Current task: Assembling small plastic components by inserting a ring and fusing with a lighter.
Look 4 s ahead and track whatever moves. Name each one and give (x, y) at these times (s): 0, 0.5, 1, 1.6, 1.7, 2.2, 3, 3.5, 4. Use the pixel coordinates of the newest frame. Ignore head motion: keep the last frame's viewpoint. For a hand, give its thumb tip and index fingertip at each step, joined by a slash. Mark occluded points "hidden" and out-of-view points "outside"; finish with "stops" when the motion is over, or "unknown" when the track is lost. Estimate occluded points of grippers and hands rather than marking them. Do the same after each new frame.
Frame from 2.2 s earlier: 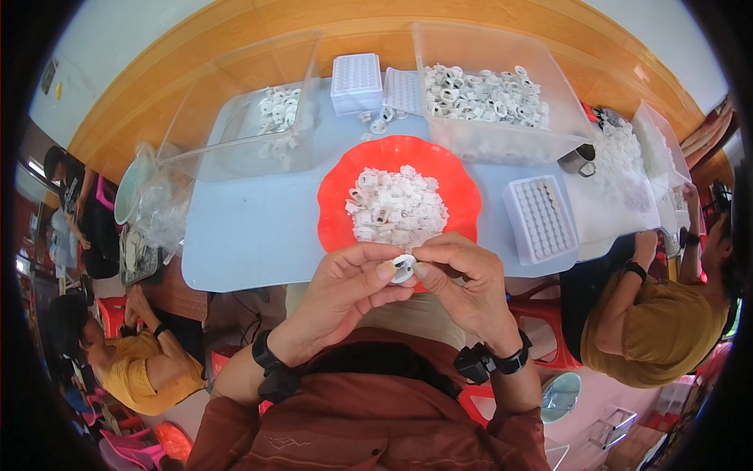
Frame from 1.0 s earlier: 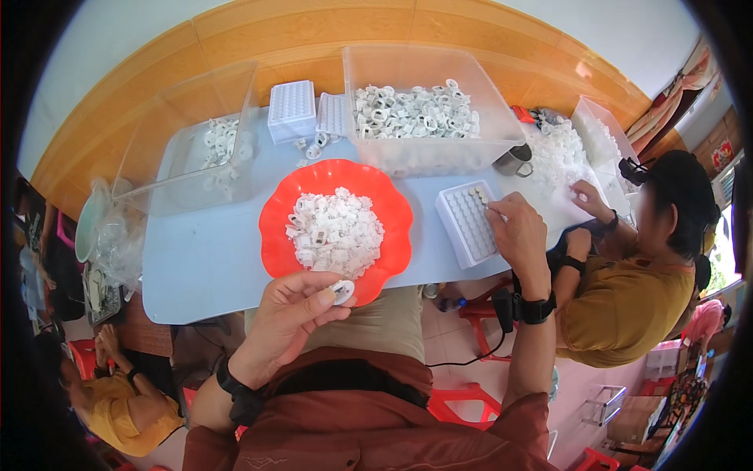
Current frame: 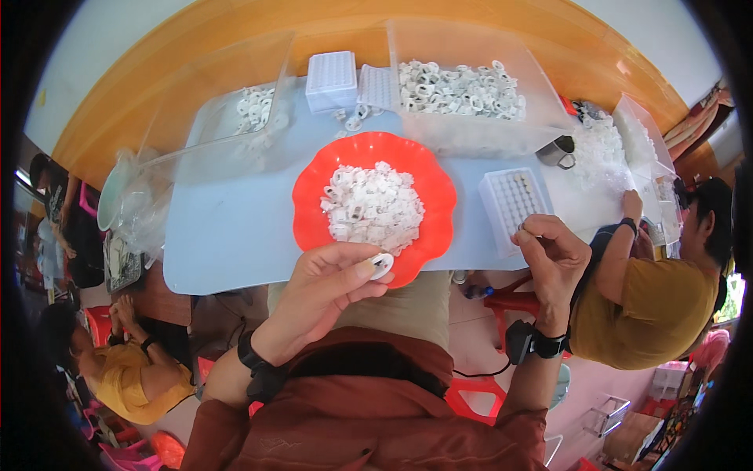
white oval plastic housing: (381, 265) (376, 263) (374, 259) (375, 264) (375, 264) (378, 264) (382, 267) (387, 269) (397, 279)
small metal button cell: (520, 228) (407, 266) (383, 262) (381, 267) hidden hidden hidden hidden hidden
left hand: (365, 267)/(379, 248) (359, 265)/(373, 246) (361, 267)/(368, 247) (369, 277)/(372, 257) (371, 277)/(373, 256) (373, 278)/(374, 257) (379, 282)/(379, 262) (383, 285)/(383, 263) (387, 292)/(392, 268)
right hand: (521, 237)/(524, 228) (418, 274)/(415, 263) (392, 274)/(391, 264) (389, 275)/(392, 268) (389, 275)/(394, 269) (392, 280)/(397, 278) (395, 280)/(402, 278) (396, 282)/(405, 277) (409, 287)/(420, 281)

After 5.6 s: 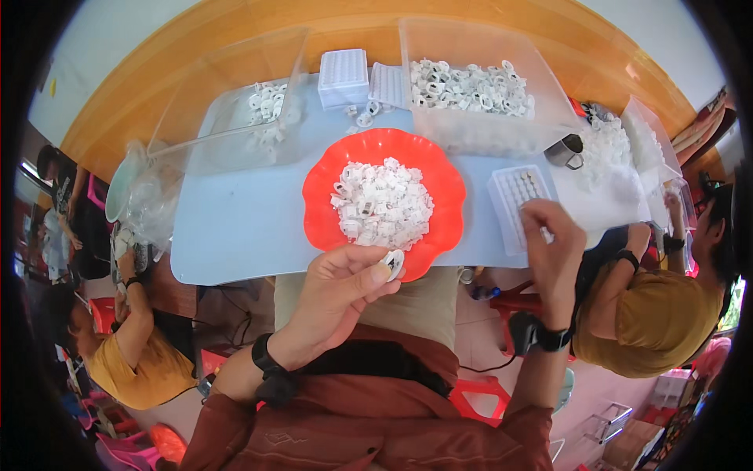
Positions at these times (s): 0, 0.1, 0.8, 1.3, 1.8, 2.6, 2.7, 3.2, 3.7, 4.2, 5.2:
white oval plastic housing: (393, 264) (394, 264) (389, 259) (391, 264) (393, 271) (404, 278) (404, 278) (404, 280) (403, 283) (397, 287) (393, 292)
small metal button cell: (521, 206) (472, 248) (397, 267) (398, 270) hidden hidden hidden hidden hidden hidden hidden
left hand: (377, 269)/(387, 252) (379, 269)/(389, 251) (376, 271)/(384, 250) (383, 283)/(382, 260) (387, 287)/(388, 264) (397, 297)/(401, 274) (399, 297)/(402, 275) (397, 295)/(405, 272) (394, 296)/(403, 279) (390, 302)/(397, 279) (389, 310)/(395, 285)
right hand: (526, 220)/(528, 211) (482, 253)/(484, 243) (405, 277)/(410, 270) (404, 276)/(407, 276) (406, 282)/(410, 280) (410, 284)/(422, 274) (410, 285)/(423, 274) (411, 284)/(420, 272) (407, 293)/(418, 275) (400, 300)/(409, 277) (403, 303)/(411, 286)

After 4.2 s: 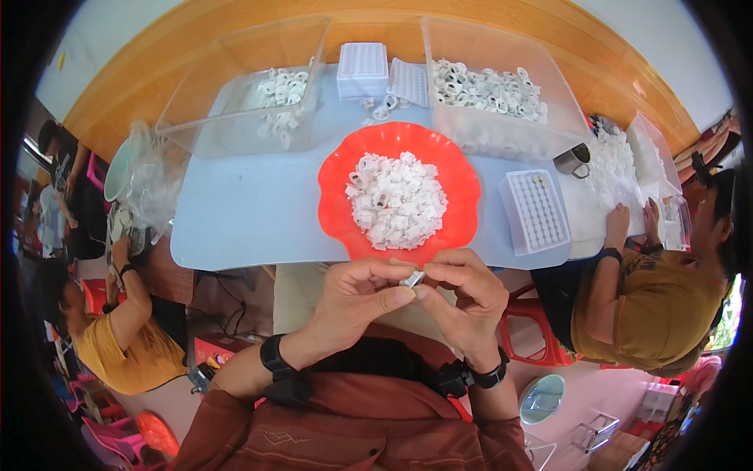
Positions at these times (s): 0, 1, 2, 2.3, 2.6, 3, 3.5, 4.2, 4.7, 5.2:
white oval plastic housing: (413, 279) (409, 284) (356, 268) (357, 267) (358, 267) (359, 267) (353, 266) (346, 260) (348, 260) (352, 266)
small white plastic cover: hidden hidden hidden hidden hidden hidden hidden (412, 206) (373, 255) (357, 275)
left hand: (405, 295)/(413, 271) (404, 303)/(413, 276) (353, 283)/(354, 263) (354, 282)/(357, 264) (354, 283)/(357, 265) (355, 282)/(358, 264) (351, 281)/(352, 262) (341, 274)/(345, 254) (333, 267)/(344, 251) (333, 268)/(350, 255)
right hand: (414, 293)/(426, 270) (418, 296)/(428, 279) (412, 232)/(413, 226) (414, 237)/(411, 225) (422, 234)/(418, 229) (419, 234)/(409, 224) (421, 231)/(414, 219) (421, 216)/(416, 208) (382, 256)/(379, 246) (371, 273)/(365, 262)

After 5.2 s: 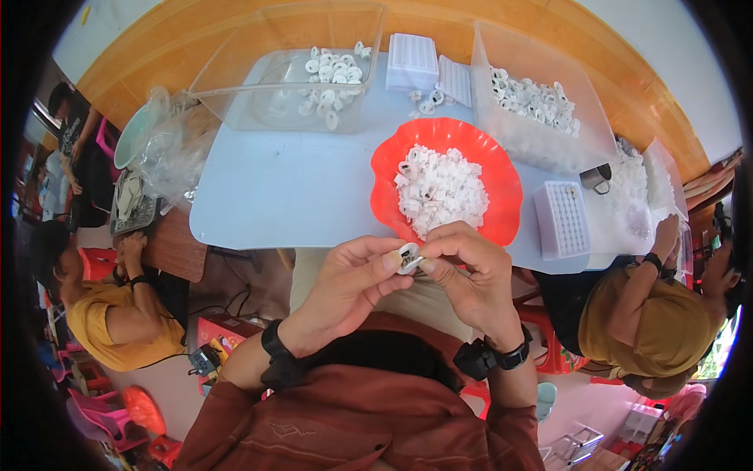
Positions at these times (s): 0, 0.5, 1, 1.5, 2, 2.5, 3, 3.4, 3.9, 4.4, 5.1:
white oval plastic housing: (407, 256) (413, 268) (420, 272) (423, 274) (427, 282) (430, 281) (434, 277) (434, 266) (430, 265) (439, 274) (447, 278)
small white plastic cover: (412, 265) (415, 275) (422, 279) (424, 280) (426, 287) (428, 288) (433, 283) (435, 270) (430, 271) (441, 273) (447, 279)
left hand: (388, 256)/(405, 243) (399, 261)/(416, 253) (405, 263)/(423, 259) (410, 262)/(426, 260) (415, 274)/(428, 266) (416, 270)/(431, 265) (417, 270)/(434, 264) (415, 269)/(429, 255) (414, 269)/(427, 254) (423, 280)/(436, 267) (431, 278)/(448, 261)
right hand: (425, 263)/(422, 252) (430, 271)/(425, 260) (438, 274)/(436, 263) (440, 275)/(437, 267) (449, 284)/(435, 274) (447, 290)/(445, 280) (448, 284)/(452, 277) (443, 274)/(446, 264) (439, 272)/(443, 263) (445, 276)/(453, 264) (458, 279)/(457, 265)

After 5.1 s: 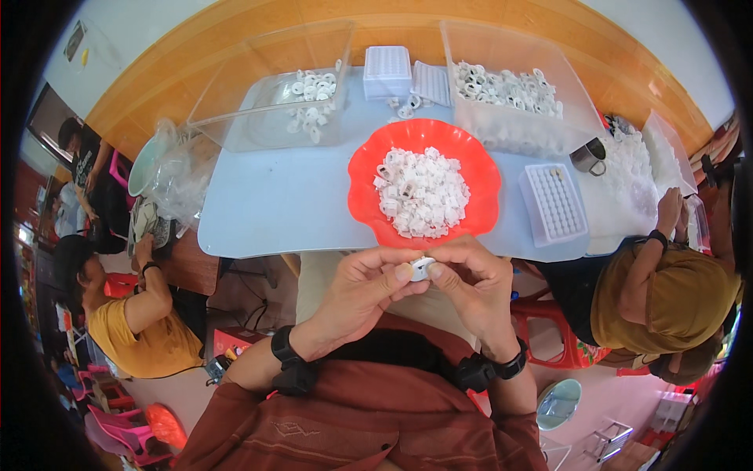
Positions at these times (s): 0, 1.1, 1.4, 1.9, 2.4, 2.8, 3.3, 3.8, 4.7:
white oval plastic housing: (412, 193) hidden hidden hidden hidden hidden (417, 186) (411, 201) (404, 221)
left hand: (403, 269)/(421, 253) (303, 102)/(299, 90) (349, 186)/(349, 171) (361, 207)/(361, 194) (367, 210)/(367, 197) (369, 210)/(368, 196) (369, 211)/(369, 197) (371, 224)/(368, 205) (398, 233)/(408, 212)
right hand: (431, 269)/(430, 256) (456, 278)/(456, 263) (481, 258)/(480, 245) (530, 211)/(533, 198) (475, 216)/(475, 204) (417, 204)/(403, 189) (422, 194)/(419, 187) (424, 206)/(423, 199) (421, 229)/(410, 212)

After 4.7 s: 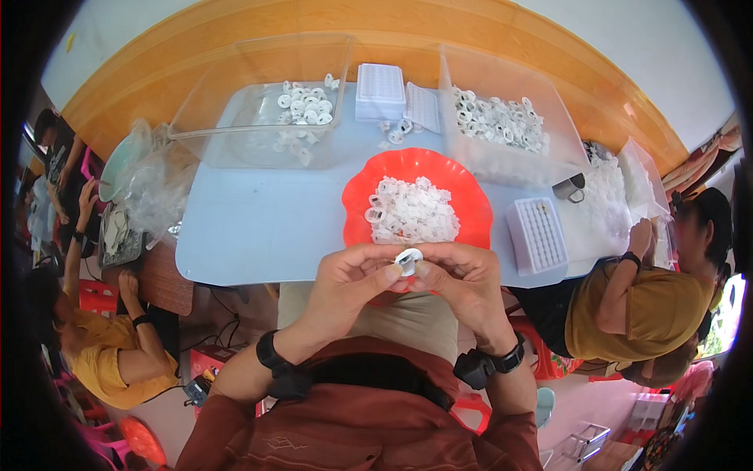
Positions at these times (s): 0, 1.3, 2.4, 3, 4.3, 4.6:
white oval plastic housing: (407, 261) (430, 281) (436, 281) (432, 283) (437, 295) (441, 297)
small metal button cell: hidden hidden (520, 251) (441, 286) (442, 300) hidden
left hand: (397, 270)/(405, 247) (418, 293)/(423, 273) (424, 291)/(432, 271) (419, 292)/(426, 274) (431, 305)/(433, 290) (432, 302)/(434, 290)
right hand: (419, 266)/(409, 249) (542, 214)/(538, 206) (522, 256)/(523, 249) (447, 294)/(447, 284) (446, 297)/(454, 291) (458, 303)/(463, 297)

